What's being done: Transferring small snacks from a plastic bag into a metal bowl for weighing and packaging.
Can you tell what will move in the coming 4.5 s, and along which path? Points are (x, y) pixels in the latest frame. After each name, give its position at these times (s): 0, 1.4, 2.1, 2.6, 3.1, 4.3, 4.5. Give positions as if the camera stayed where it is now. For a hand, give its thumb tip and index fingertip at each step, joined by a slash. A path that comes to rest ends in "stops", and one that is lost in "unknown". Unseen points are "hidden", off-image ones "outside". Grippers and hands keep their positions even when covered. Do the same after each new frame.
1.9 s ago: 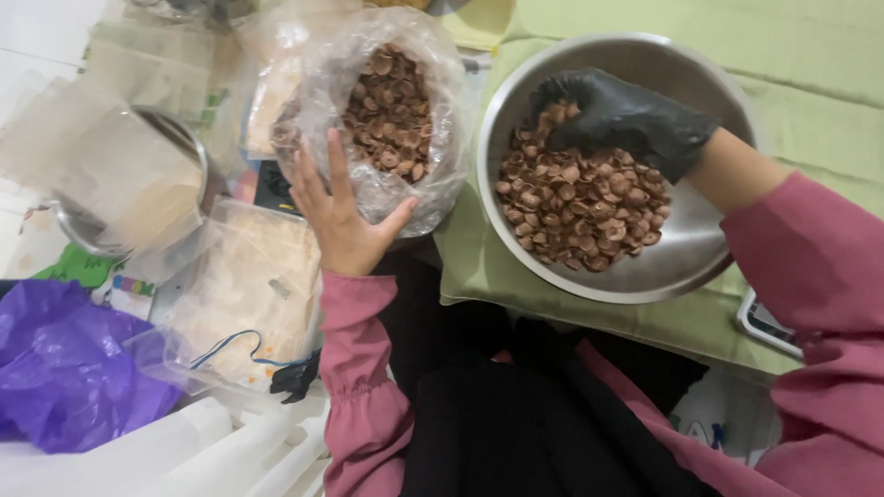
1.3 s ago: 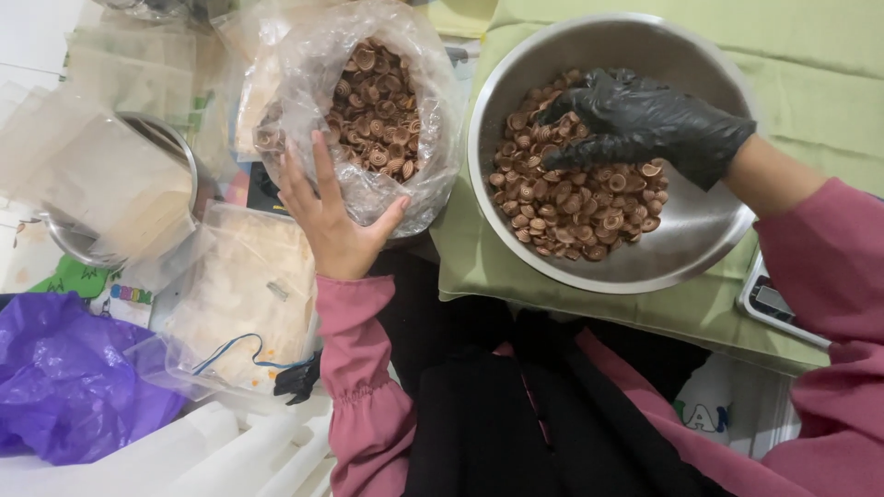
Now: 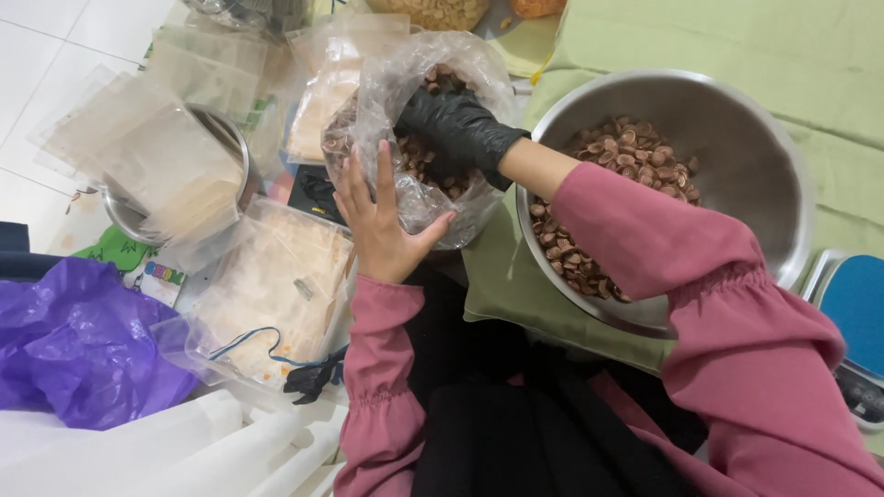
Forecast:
right hand: (415, 172)/(387, 102) (432, 131)/(424, 107) (607, 237)/(581, 194) (571, 159)/(556, 143) (469, 198)/(407, 145) (454, 179)/(422, 148) (441, 176)/(413, 140)

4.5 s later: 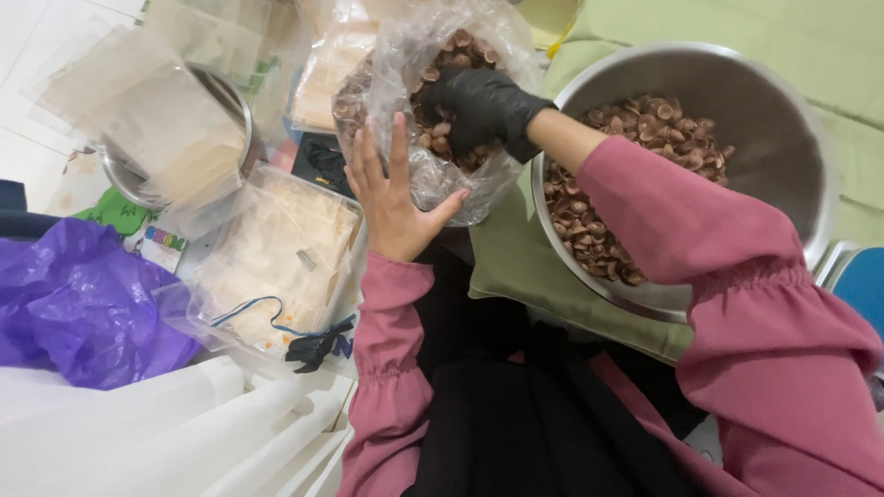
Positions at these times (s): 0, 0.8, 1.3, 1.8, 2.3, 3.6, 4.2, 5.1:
handful of brown snacks: (439, 110) (605, 71) hidden hidden hidden hidden hidden hidden
right hand: (451, 146)/(423, 106) (585, 109)/(573, 83) (601, 147)/(577, 111) (463, 161)/(410, 108) (446, 123)/(414, 87) (541, 49)/(557, 64) (631, 183)/(619, 149) (415, 106)/(433, 82)

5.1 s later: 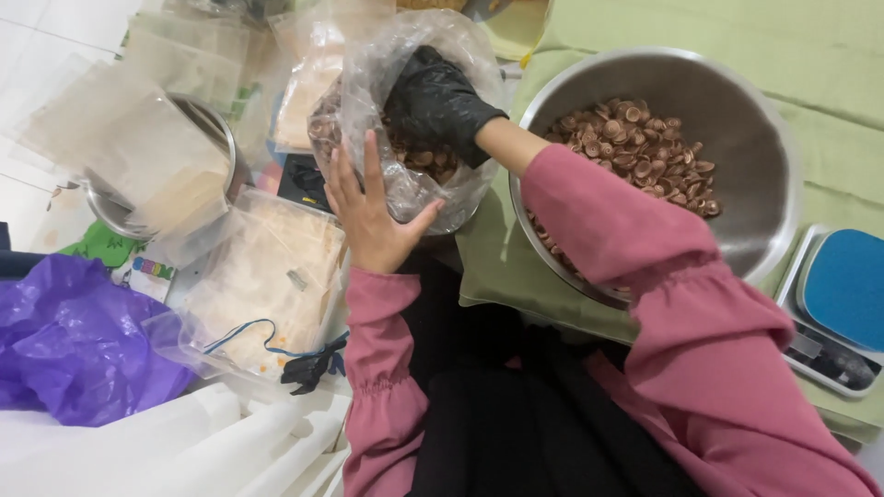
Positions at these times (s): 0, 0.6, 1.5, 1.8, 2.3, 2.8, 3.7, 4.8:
right hand: (392, 123)/(409, 100) (436, 177)/(386, 119) (408, 163)/(393, 130) (388, 137)/(400, 110) (381, 113)/(386, 101) (394, 110)/(407, 82) (576, 141)/(553, 117) (442, 191)/(385, 136)

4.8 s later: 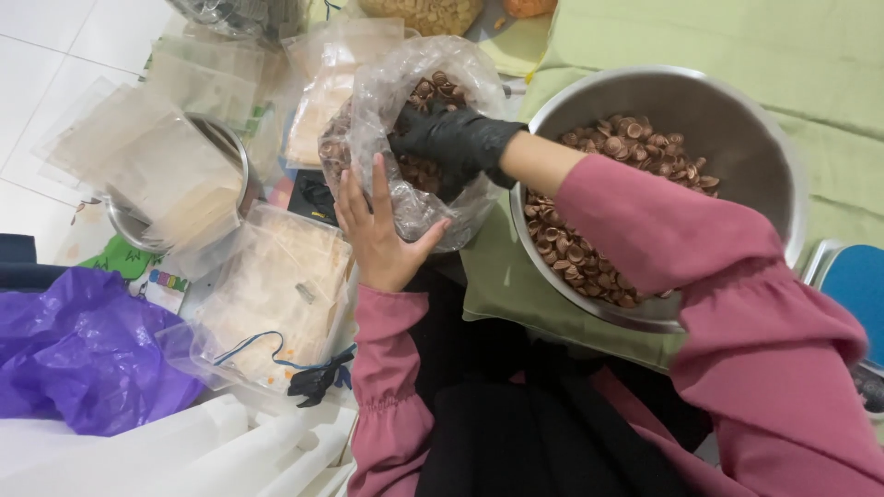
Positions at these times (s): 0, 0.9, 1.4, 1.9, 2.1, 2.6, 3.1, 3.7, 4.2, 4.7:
handful of brown snacks: hidden hidden hidden (414, 119) (434, 122) (599, 119) hidden hidden hidden hidden
right hand: (446, 208)/(390, 156) (407, 183)/(379, 137) (414, 174)/(393, 141) (405, 123)/(396, 123) (424, 143)/(417, 130) (571, 138)/(569, 122) (482, 166)/(463, 139) (410, 186)/(403, 161) (412, 183)/(389, 164) (400, 179)/(383, 145)

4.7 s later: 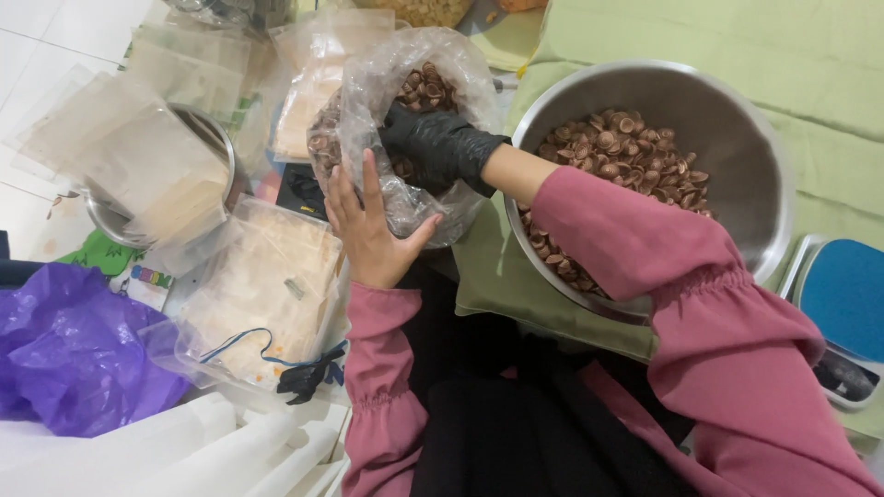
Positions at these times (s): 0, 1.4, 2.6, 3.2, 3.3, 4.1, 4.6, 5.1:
right hand: (392, 176)/(375, 142) (402, 173)/(377, 141) (487, 178)/(482, 157) (667, 221)/(623, 204) (648, 216)/(595, 205) (403, 173)/(403, 151) (441, 193)/(393, 148) (436, 193)/(393, 157)

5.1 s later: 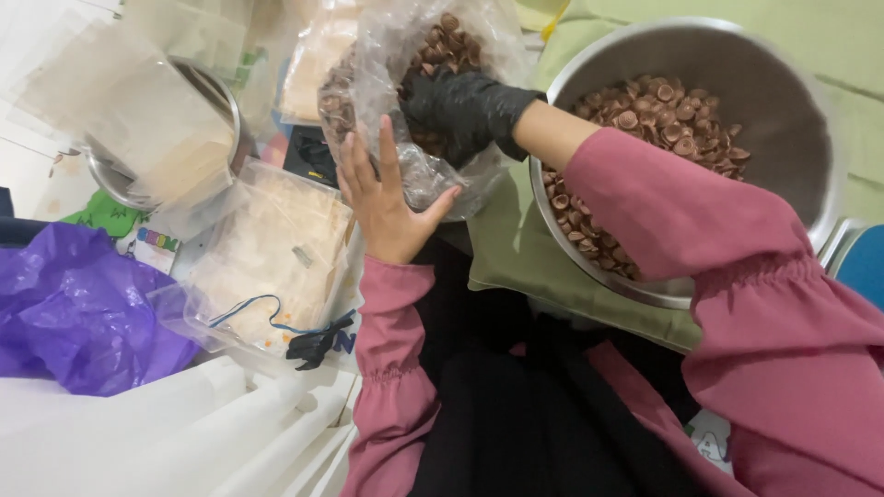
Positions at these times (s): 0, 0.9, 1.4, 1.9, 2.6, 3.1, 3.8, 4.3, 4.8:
handful of brown snacks: hidden (420, 63) (607, 63) hidden hidden hidden hidden hidden hidden
handful of brown snacks: hidden hidden hidden hidden hidden hidden hidden (420, 86) (525, 79)
right hand: (452, 158)/(407, 117) (404, 86)/(418, 79) (584, 100)/(580, 79) (518, 119)/(496, 96) (460, 156)/(413, 83) (445, 149)/(424, 83) (438, 149)/(421, 120) (407, 107)/(414, 102) (498, 64)/(507, 70)

